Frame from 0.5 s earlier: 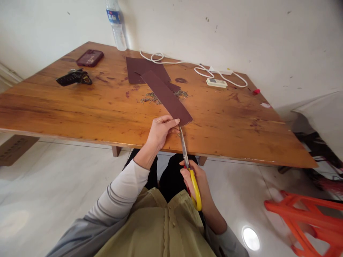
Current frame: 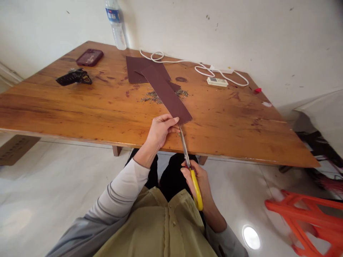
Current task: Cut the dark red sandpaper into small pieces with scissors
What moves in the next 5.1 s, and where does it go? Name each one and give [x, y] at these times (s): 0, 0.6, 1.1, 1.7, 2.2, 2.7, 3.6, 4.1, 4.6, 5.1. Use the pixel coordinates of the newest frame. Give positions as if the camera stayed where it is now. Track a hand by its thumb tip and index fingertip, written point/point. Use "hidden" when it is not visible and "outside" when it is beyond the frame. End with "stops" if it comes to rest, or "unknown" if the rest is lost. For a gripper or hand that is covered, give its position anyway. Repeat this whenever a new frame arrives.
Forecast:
dark red sandpaper strip: [167, 94] [171, 88] [178, 94] [171, 87] [173, 75] [175, 77] [178, 78] [178, 79] [180, 80] [181, 82]
scissors with yellow and red handles: [189, 168] [193, 170] [195, 162] [196, 162] [203, 163] [205, 166] [208, 167] stops
left hand: [183, 119]/[175, 123] [180, 116]/[175, 120] [178, 116]/[177, 116] [181, 112]/[177, 111] [183, 108]/[180, 105] [184, 107]/[181, 105] [186, 109]/[180, 107] [186, 108]/[182, 107] [185, 110]/[181, 110] [186, 112]/[182, 111]
right hand: [181, 168]/[182, 168] [188, 169]/[182, 166] [187, 164]/[185, 161] [196, 163]/[184, 163] [200, 165]/[188, 163] [199, 169]/[190, 163] [203, 171]/[192, 166] [206, 169]/[192, 164] [200, 169]/[194, 169] [206, 171]/[193, 168]

